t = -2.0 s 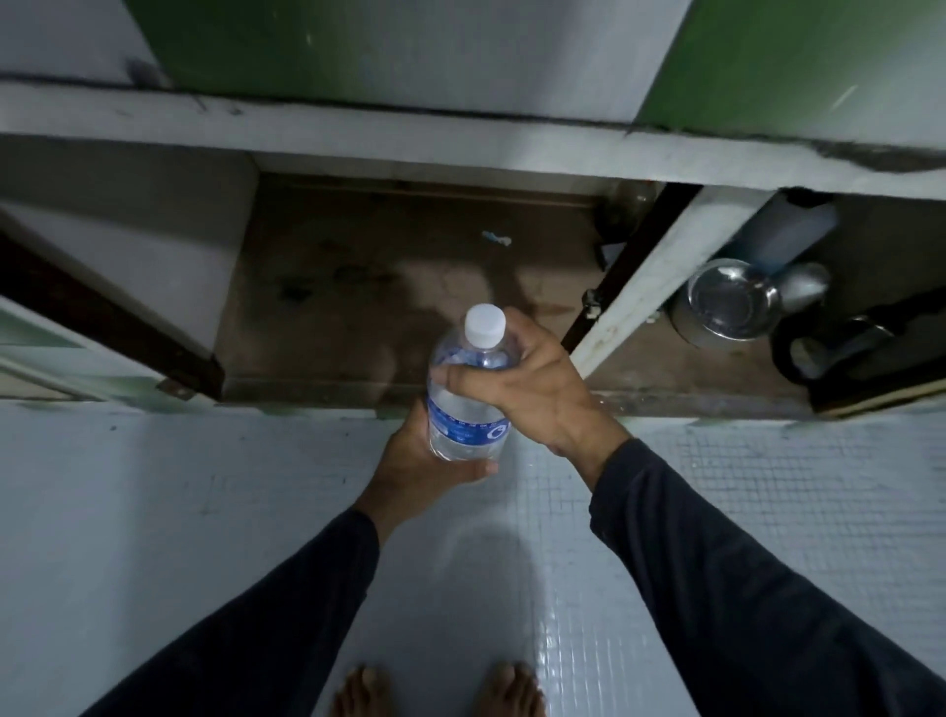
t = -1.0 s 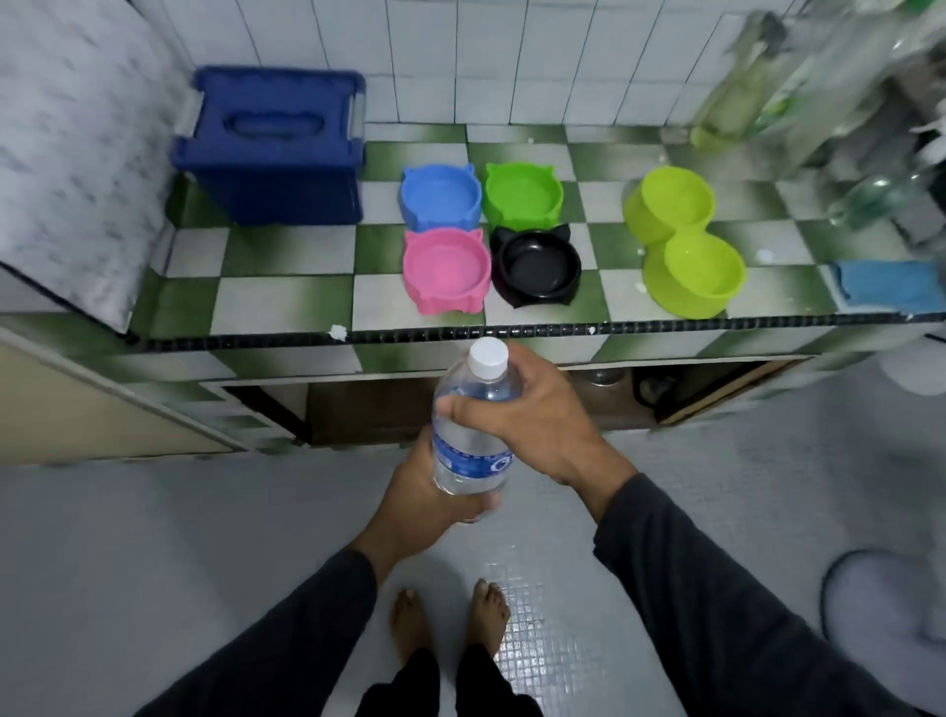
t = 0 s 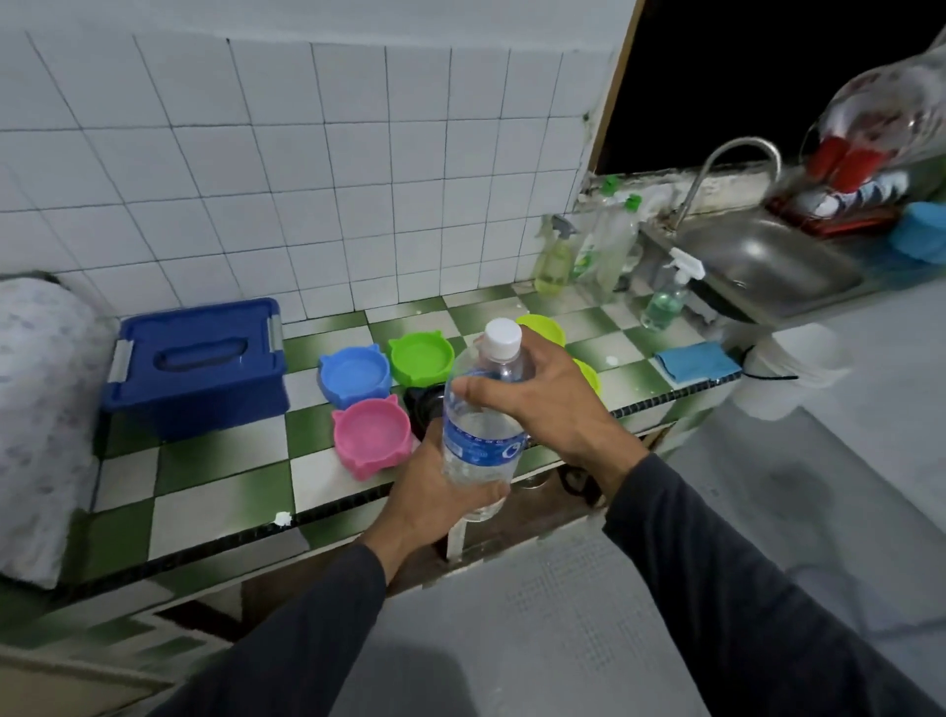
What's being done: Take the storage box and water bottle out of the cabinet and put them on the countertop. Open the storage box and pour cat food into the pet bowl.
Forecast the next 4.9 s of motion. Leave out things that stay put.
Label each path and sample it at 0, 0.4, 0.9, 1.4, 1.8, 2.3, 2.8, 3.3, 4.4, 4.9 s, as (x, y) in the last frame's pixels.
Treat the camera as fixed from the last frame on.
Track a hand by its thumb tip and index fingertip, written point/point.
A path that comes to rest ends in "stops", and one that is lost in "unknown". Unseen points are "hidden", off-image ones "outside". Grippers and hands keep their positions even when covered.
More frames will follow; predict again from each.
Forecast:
clear water bottle with blue label: (485, 420) (557, 386) (628, 346) (625, 327) (612, 329) (605, 332) stops
left hand: (513, 480)/(478, 407) (589, 435)/(559, 365) (673, 375)/(642, 322) (661, 339)/(634, 298) (643, 334)/(618, 300) (634, 331)/(613, 302) (626, 337)/(603, 311) (627, 337)/(610, 308) (612, 316)/(592, 297) (593, 337)/(564, 314)
right hand: (455, 384)/(479, 361) (561, 328)/(577, 316) (655, 280)/(668, 274) (648, 257)/(658, 253) (632, 265)/(642, 257) (625, 272)/(633, 258) (622, 273)/(627, 259) (624, 271)/(626, 260) (655, 318)/(662, 299) (650, 343)/(649, 319)

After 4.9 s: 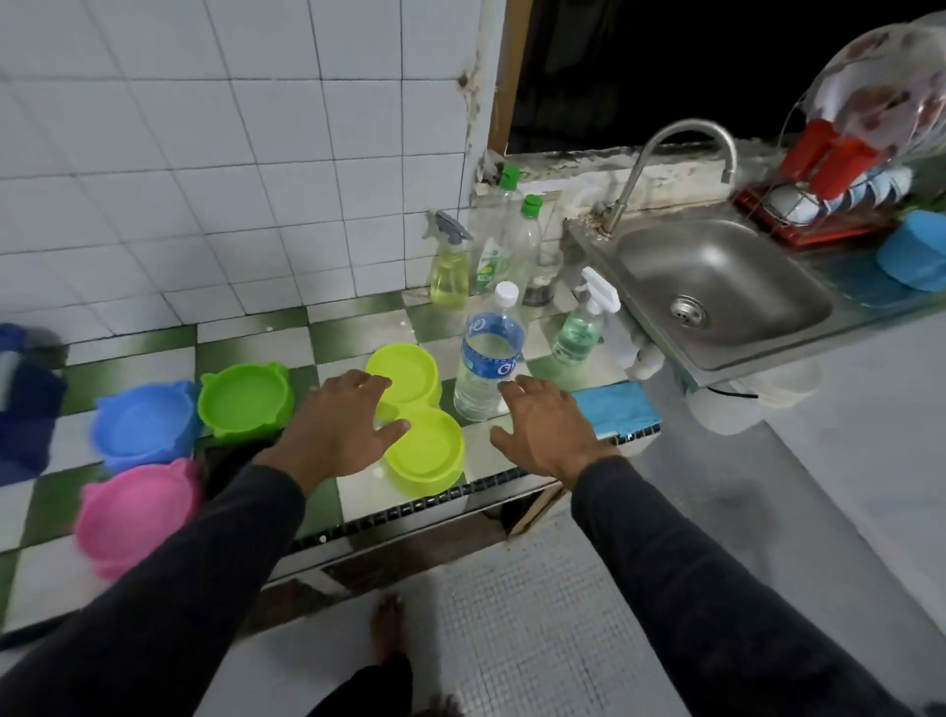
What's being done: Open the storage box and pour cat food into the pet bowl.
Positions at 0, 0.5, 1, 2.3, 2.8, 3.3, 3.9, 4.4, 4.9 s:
left hand: (410, 422)/(387, 378) (263, 510)/(238, 469) outside outside outside outside outside outside outside
right hand: (492, 429)/(505, 386) (388, 484)/(398, 438) (133, 572)/(156, 515) outside outside outside outside/(4, 350) (0, 382)/(2, 389) (0, 364)/(36, 353)

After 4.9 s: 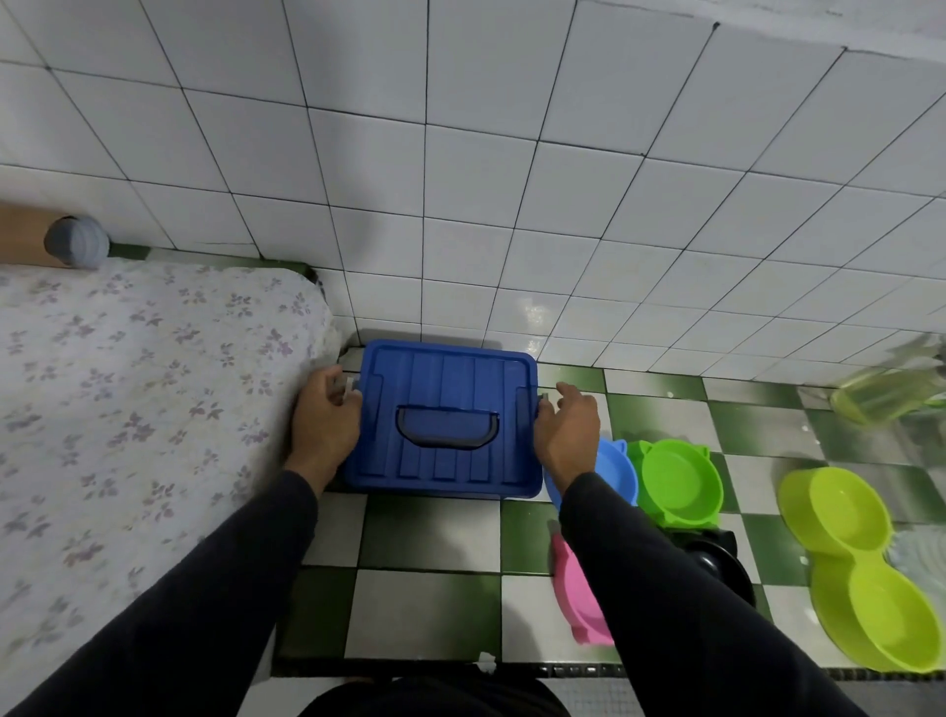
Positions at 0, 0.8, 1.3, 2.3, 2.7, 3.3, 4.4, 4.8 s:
blue storage box lid with handle: (445, 418) (430, 404) (244, 385) (127, 395) (140, 394) stops
left hand: (354, 390)/(342, 367) (333, 373)/(332, 346) (103, 384)/(105, 360) (14, 398)/(10, 362) (243, 359)/(251, 332) (469, 391)/(473, 374) (471, 370)/(474, 366) (461, 360)/(459, 365)
right hand: (547, 400)/(557, 390) (510, 401)/(515, 375) (321, 372)/(322, 352) (207, 380)/(229, 369) (352, 383)/(366, 366) (504, 472)/(495, 441) (478, 463)/(496, 452) (469, 446)/(477, 436)

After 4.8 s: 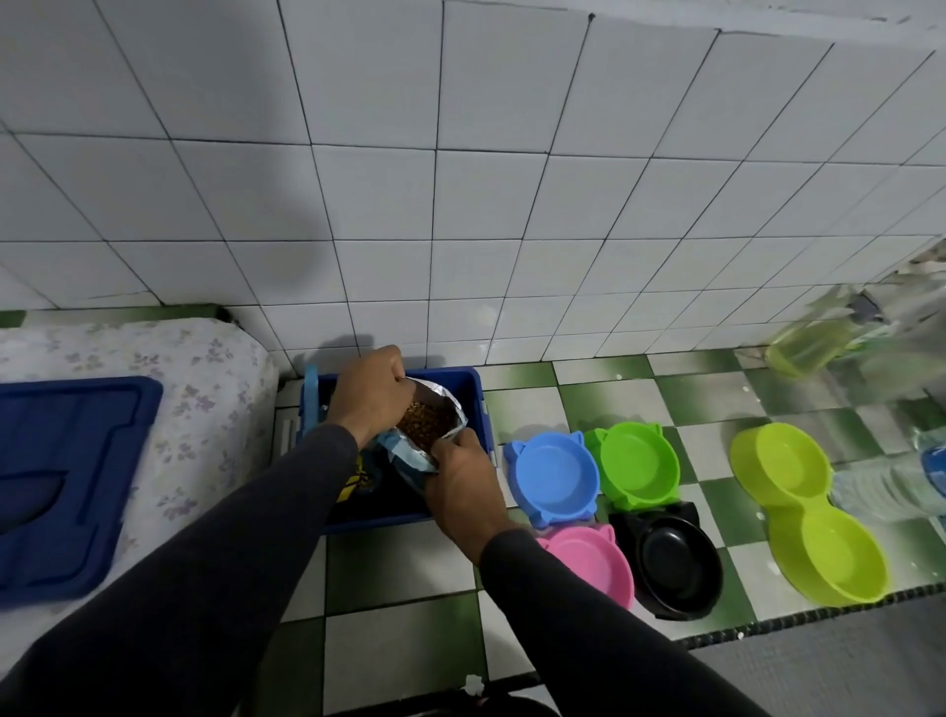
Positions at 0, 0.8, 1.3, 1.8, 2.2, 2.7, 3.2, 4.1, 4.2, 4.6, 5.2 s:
open light blue foil cat food bag: (420, 430) (417, 432) (412, 412) (446, 430) (493, 449) (562, 477) (640, 462) (668, 455) (667, 457) (653, 458) (645, 452)
left hand: (401, 382)/(398, 388) (388, 366)/(402, 362) (378, 419)/(401, 397) (421, 453)/(431, 415) (461, 474)/(460, 425) (526, 505)/(529, 457) (610, 481)/(607, 448) (655, 481)/(663, 449) (659, 479)/(667, 447) (655, 484)/(644, 451) (651, 483)/(634, 450)
right hand: (421, 470)/(429, 457) (458, 453)/(454, 450) (467, 410)/(468, 414) (521, 422)/(536, 429) (573, 451)/(587, 457) (632, 470)/(649, 485) (737, 466)/(689, 408) (748, 431)/(735, 436) (742, 430)/(728, 435) (719, 436)/(694, 419) (704, 425)/(676, 428)

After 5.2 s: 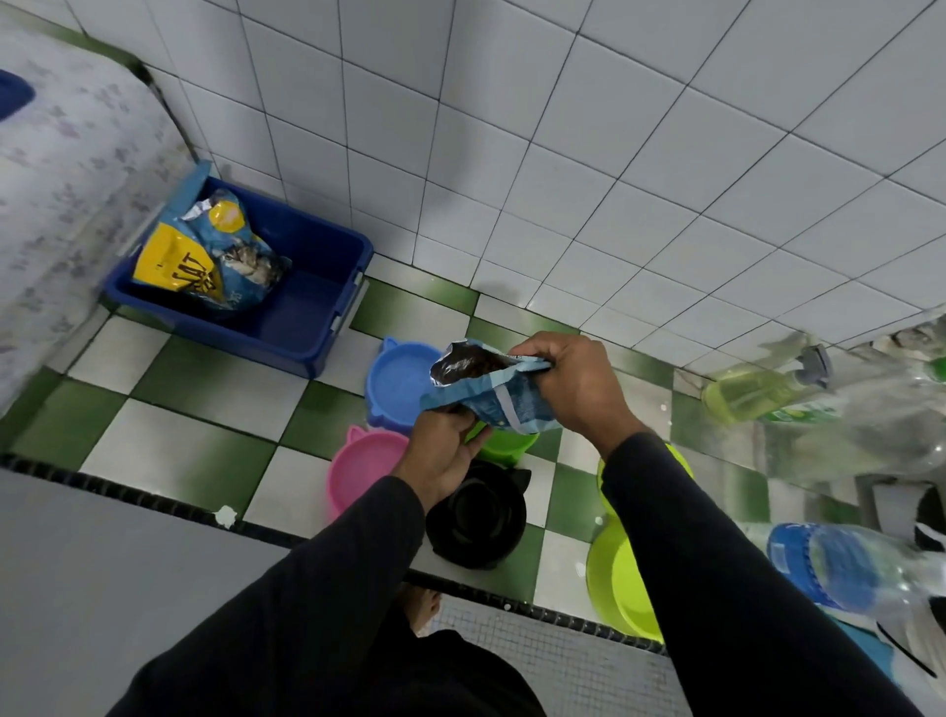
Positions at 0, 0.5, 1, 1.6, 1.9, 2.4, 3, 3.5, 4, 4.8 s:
right hand: (542, 374)/(511, 363) (538, 361)/(502, 356) (514, 358)/(481, 355) (505, 354)/(477, 353) (501, 355)/(477, 353) (493, 353)/(474, 351) (479, 352)/(465, 350) (475, 351)/(464, 346) (470, 347)/(462, 342) (466, 347)/(461, 341)

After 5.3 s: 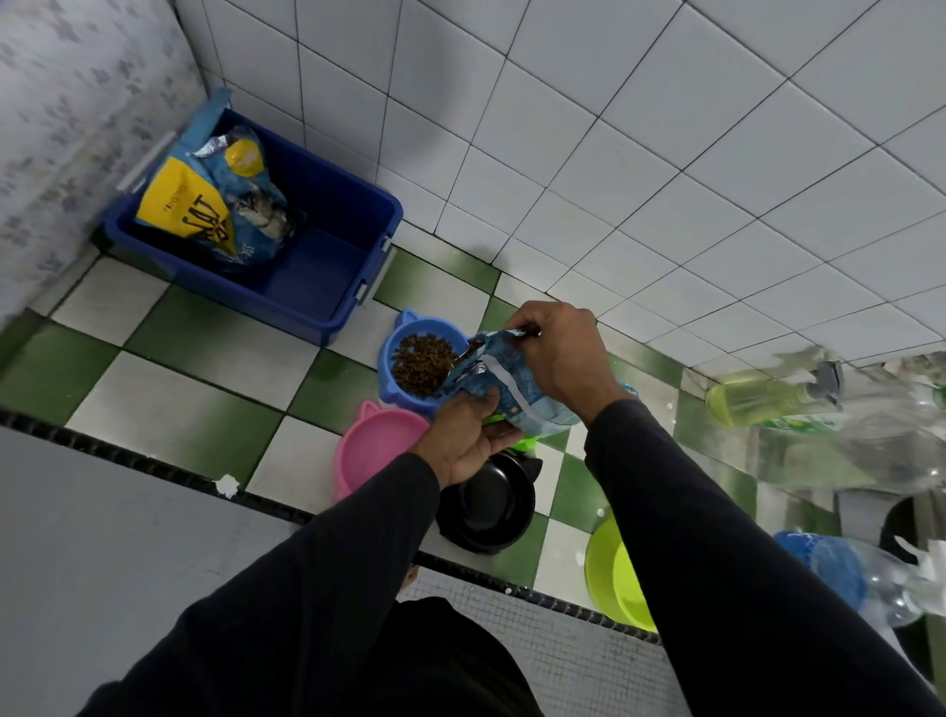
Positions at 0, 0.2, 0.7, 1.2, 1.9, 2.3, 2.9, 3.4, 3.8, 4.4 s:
open light blue foil cat food bag: (507, 381) (514, 383) (547, 391) (605, 416) (615, 434) (609, 430) (598, 428) stops
left hand: (498, 396)/(501, 386) (503, 394)/(508, 383) (530, 393)/(525, 372) (581, 418)/(565, 386) (592, 435)/(580, 414) (590, 436)/(580, 417) (584, 436)/(578, 422) (573, 432)/(573, 426) stops
right hand: (524, 342)/(505, 338) (546, 344)/(521, 335) (595, 360)/(584, 354) (644, 388)/(659, 385) (645, 399)/(638, 394) (632, 390)/(621, 385) (614, 382)/(600, 376) (597, 381)/(584, 372) (594, 373)/(581, 366) (599, 371)/(587, 367)

